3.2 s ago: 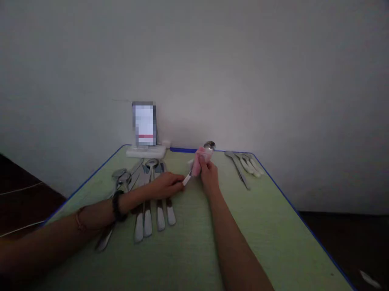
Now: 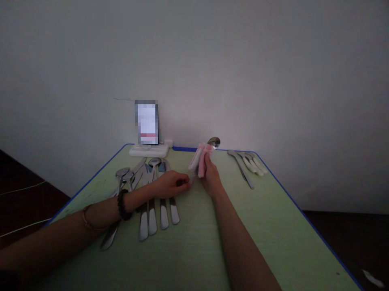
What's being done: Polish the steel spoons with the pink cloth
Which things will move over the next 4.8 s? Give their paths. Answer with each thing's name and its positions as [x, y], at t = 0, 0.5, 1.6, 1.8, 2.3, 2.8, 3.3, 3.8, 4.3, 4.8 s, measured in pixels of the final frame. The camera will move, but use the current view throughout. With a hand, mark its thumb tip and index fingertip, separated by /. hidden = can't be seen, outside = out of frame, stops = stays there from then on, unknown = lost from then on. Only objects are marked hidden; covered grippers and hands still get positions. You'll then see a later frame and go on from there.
steel spoon with round bowl: [202, 162] [201, 160] [193, 165] [194, 165] [193, 164] [194, 164] [192, 159] stops
pink cloth: hidden [199, 159] [191, 164] [193, 162] [193, 161] [194, 161] [192, 157] [195, 157] stops
left hand: [189, 186]/[182, 189] [189, 186]/[185, 187] [189, 177]/[185, 167] [187, 175]/[185, 166] [186, 172]/[185, 166] [191, 180]/[186, 167] [186, 174]/[183, 164] stops

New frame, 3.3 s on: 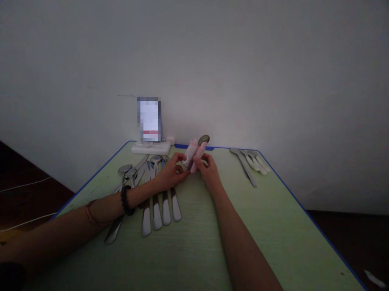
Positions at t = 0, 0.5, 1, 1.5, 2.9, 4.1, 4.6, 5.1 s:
steel spoon with round bowl: [195, 157] [194, 156] [194, 157] [195, 156] [202, 163] [206, 163] [201, 168] [198, 174]
pink cloth: [194, 154] [198, 155] [199, 155] [199, 154] [211, 156] [208, 159] [202, 160] [197, 166]
left hand: [189, 171]/[185, 161] [190, 170]/[185, 160] [190, 169]/[184, 160] [191, 170]/[185, 161] [193, 178]/[191, 170] [193, 185]/[188, 189] [192, 173]/[184, 183] [188, 160]/[182, 171]
right hand: [195, 157]/[198, 155] [202, 159]/[204, 157] [204, 158]/[206, 157] [209, 156]/[206, 155] [219, 150]/[214, 152] [213, 152]/[205, 157] [203, 153]/[200, 160] [197, 157]/[196, 166]

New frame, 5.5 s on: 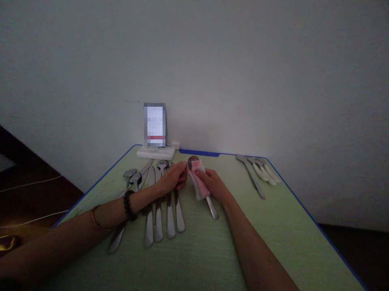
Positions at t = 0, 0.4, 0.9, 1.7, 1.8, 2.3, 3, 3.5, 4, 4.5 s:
steel spoon with round bowl: [202, 185] [200, 191] [204, 182] [210, 181] [208, 180] [209, 187] [207, 178] [206, 180] [208, 183] [209, 180]
pink cloth: [199, 179] [195, 184] [208, 187] [220, 182] [218, 180] [205, 189] [226, 179] [218, 182] [216, 185] [229, 179]
left hand: [187, 160]/[183, 174] [188, 160]/[185, 174] [187, 161]/[184, 172] [187, 165]/[191, 192] [187, 167]/[190, 194] [194, 182]/[188, 189] [188, 169]/[183, 188] [187, 169]/[182, 189] [189, 173]/[184, 188] [190, 171]/[183, 192]
right hand: [195, 170]/[197, 178] [189, 175]/[190, 182] [200, 179]/[200, 188] [218, 182]/[222, 184] [216, 180]/[219, 181] [197, 189]/[208, 195] [221, 178]/[231, 186] [212, 183]/[219, 187] [210, 185]/[219, 190] [220, 176]/[233, 186]

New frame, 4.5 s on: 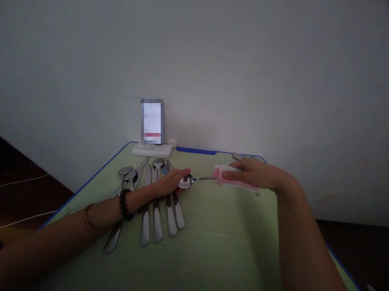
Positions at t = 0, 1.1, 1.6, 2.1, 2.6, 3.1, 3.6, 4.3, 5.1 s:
steel spoon with round bowl: [210, 178] [209, 180] [209, 181] [209, 183] [209, 185] [209, 186] [210, 188] [210, 188] [207, 173]
pink cloth: [231, 177] [227, 179] [226, 180] [226, 180] [225, 186] [222, 188] [218, 192] [214, 192] [215, 177]
left hand: [191, 169]/[183, 190] [196, 186]/[194, 185] [197, 185]/[191, 191] [197, 185]/[192, 191] [198, 187]/[190, 193] [198, 185]/[191, 191] [198, 187]/[192, 192] [199, 187]/[194, 192] [187, 166]/[188, 185]
right hand: [222, 174]/[235, 184] [219, 176]/[230, 184] [218, 177]/[227, 185] [218, 178]/[227, 185] [221, 190]/[225, 189] [216, 181]/[221, 188] [214, 186]/[219, 192] [209, 187]/[214, 192] [212, 172]/[209, 173]

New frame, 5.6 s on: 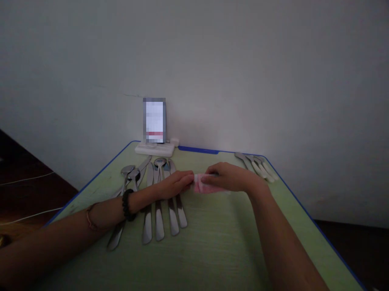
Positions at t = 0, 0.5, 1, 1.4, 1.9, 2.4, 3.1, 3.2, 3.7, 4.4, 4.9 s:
steel spoon with round bowl: [208, 181] [208, 181] [209, 184] [209, 184] [209, 184] [208, 180] [209, 181] [207, 179] [207, 176] [209, 182] [206, 172]
pink cloth: [207, 184] [202, 183] [203, 185] [205, 186] [211, 187] [231, 185] [225, 187] [232, 186] [237, 182] [206, 184] [230, 176]
left hand: [194, 175]/[186, 186] [195, 177]/[194, 186] [195, 179]/[195, 188] [196, 179]/[193, 188] [196, 180]/[191, 188] [192, 176]/[187, 186] [193, 174]/[187, 185] [192, 172]/[186, 183] [188, 168]/[186, 183] [189, 182]/[189, 183] [186, 163]/[185, 177]
right hand: [202, 178]/[209, 184] [195, 176]/[202, 182] [194, 178]/[199, 185] [194, 179]/[201, 186] [199, 181]/[207, 189] [220, 178]/[227, 187] [214, 181]/[225, 190] [220, 179]/[229, 189] [225, 176]/[237, 185] [199, 180]/[203, 184] [220, 170]/[228, 179]

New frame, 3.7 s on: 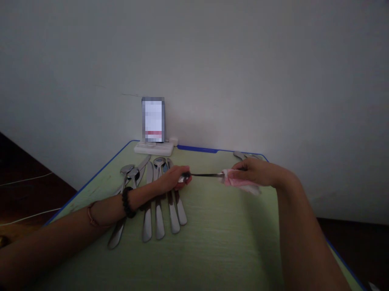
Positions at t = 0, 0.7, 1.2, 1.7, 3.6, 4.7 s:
steel spoon with round bowl: [208, 175] [211, 180] [207, 170] [207, 172] [188, 172] [184, 171]
pink cloth: [239, 180] [208, 183] [233, 175] [220, 177] [208, 153] [214, 159]
left hand: [189, 166]/[187, 182] [191, 181]/[190, 182] [187, 162]/[186, 176] [187, 161]/[190, 173] [192, 164]/[190, 177] [191, 163]/[188, 176]
right hand: [227, 174]/[239, 183] [200, 179]/[205, 183] [222, 169]/[229, 178] [210, 170]/[220, 179] [217, 142]/[209, 149] [216, 155]/[210, 159]

